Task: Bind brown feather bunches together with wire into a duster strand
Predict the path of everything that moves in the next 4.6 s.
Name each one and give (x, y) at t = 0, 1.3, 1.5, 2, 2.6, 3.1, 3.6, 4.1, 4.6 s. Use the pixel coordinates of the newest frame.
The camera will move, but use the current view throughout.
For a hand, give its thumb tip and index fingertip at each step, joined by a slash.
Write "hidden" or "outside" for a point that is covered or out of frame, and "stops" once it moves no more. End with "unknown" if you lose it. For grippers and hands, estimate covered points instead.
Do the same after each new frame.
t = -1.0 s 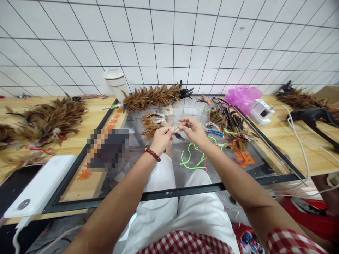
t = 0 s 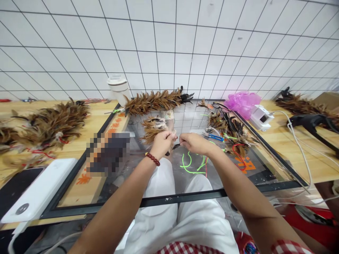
small brown feather bunch: (171, 142) (162, 133) (162, 133) (160, 131) (171, 138) (165, 133) (169, 135) (169, 138) (173, 142)
left hand: (175, 134)/(176, 139) (162, 121)/(164, 127) (161, 120)/(162, 126) (160, 121)/(163, 125) (176, 134)/(177, 138) (166, 126)/(168, 130) (171, 127)/(170, 131) (174, 128)/(173, 131) (181, 133)/(178, 139)
right hand: (183, 143)/(181, 146) (180, 132)/(175, 131) (174, 133)/(171, 131) (181, 133)/(180, 135) (180, 133)/(177, 134) (181, 135)/(177, 133) (174, 130)/(173, 134) (171, 131)/(177, 137) (178, 131)/(175, 129)

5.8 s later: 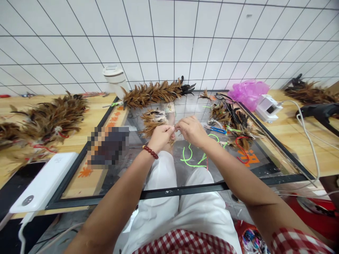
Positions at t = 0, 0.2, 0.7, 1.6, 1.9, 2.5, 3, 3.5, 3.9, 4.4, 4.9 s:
small brown feather bunch: (172, 133) (171, 132) (164, 131) (164, 127) (165, 127) (173, 135) (169, 134) (171, 136) (184, 120) (176, 131) (172, 134)
left hand: (177, 128)/(175, 135) (175, 126)/(174, 130) (168, 119)/(168, 124) (168, 120)/(168, 124) (170, 121)/(170, 126) (179, 129)/(178, 136) (178, 124)/(177, 129) (181, 127)/(179, 133) (177, 123)/(176, 129) (178, 124)/(181, 124) (177, 124)/(177, 129)
right hand: (179, 128)/(175, 129) (184, 123)/(179, 121) (185, 128)/(183, 129) (180, 137)/(171, 135) (177, 137)/(175, 140) (179, 130)/(178, 131) (179, 122)/(178, 122) (178, 129)/(174, 124) (194, 109)/(194, 113) (179, 122)/(179, 123) (182, 134)/(181, 134)

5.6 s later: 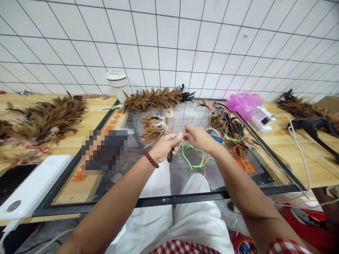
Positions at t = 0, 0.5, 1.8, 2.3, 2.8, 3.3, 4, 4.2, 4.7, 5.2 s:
small brown feather bunch: (174, 146) (170, 144) (171, 136) (172, 139) (173, 139) (174, 139) (181, 143) (180, 143) (174, 138) (173, 137)
left hand: (184, 137)/(182, 141) (178, 138)/(178, 143) (174, 133)/(175, 139) (177, 140)/(177, 144) (181, 132)/(179, 135) (182, 136)/(180, 136) (184, 140)/(182, 148) (180, 138)/(179, 146) (179, 134)/(178, 143) (177, 136)/(179, 136)
right hand: (186, 134)/(183, 135) (184, 136)/(181, 139) (178, 142)/(177, 145) (179, 139)/(177, 142) (186, 125)/(181, 122) (183, 132)/(178, 134) (184, 136)/(179, 138) (184, 130)/(180, 129) (181, 136)/(183, 138) (178, 139)/(177, 134)

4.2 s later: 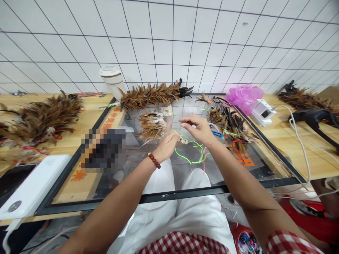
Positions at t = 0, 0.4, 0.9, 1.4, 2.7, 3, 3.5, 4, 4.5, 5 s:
small brown feather bunch: (179, 139) (172, 134) (171, 134) (176, 137) (179, 137) (179, 136) (181, 132) (182, 128) (178, 122) (210, 110)
left hand: (179, 134)/(177, 142) (177, 131)/(177, 140) (176, 133)/(177, 133) (171, 135)/(179, 130) (177, 127)/(175, 126) (176, 128)/(173, 126) (170, 122)/(172, 122) (168, 124)/(172, 120) (172, 136)/(174, 114) (173, 136)/(178, 118)
right hand: (182, 126)/(178, 125) (180, 132)/(181, 134) (177, 135)/(175, 131) (177, 130)/(177, 130) (181, 128)/(181, 131) (177, 130)/(179, 132) (183, 125)/(185, 128) (182, 123)/(182, 128) (177, 130)/(181, 133) (209, 112)/(211, 115)

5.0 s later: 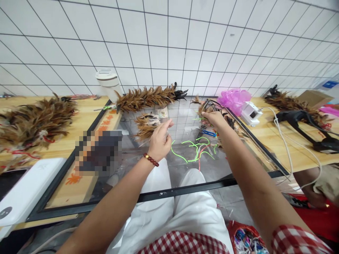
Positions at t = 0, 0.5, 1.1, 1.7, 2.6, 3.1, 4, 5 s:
small brown feather bunch: hidden (148, 119) (150, 120) (152, 122) (160, 128) (161, 130) (166, 128) (156, 127)
left hand: (169, 136)/(174, 120) (147, 124)/(142, 113) (150, 123)/(149, 116) (153, 124)/(153, 119) (161, 125)/(161, 124) (164, 125)/(163, 125) (168, 127)/(167, 126) (159, 120)/(158, 122)
right hand: (203, 113)/(204, 117) (178, 124)/(175, 125) (167, 138)/(167, 139) (167, 134)/(166, 136) (166, 127)/(168, 122) (162, 132)/(162, 132) (169, 125)/(167, 125) (171, 132)/(169, 132)

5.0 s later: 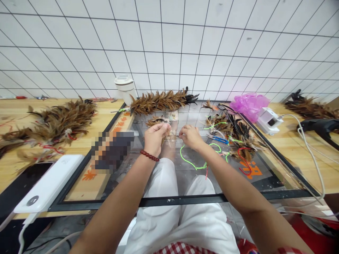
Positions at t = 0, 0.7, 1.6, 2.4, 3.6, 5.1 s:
small brown feather bunch: (167, 131) (173, 130) (173, 129) (176, 133) (169, 135) (177, 138)
left hand: (171, 124)/(169, 125) (173, 128)/(174, 127) (173, 127)/(172, 128) (179, 130)/(178, 131) (173, 126)/(171, 128) (183, 134)/(182, 136)
right hand: (181, 136)/(179, 136) (179, 133)/(178, 135) (181, 129)/(180, 127) (179, 128)/(180, 131) (175, 135)/(175, 136) (181, 127)/(181, 130)

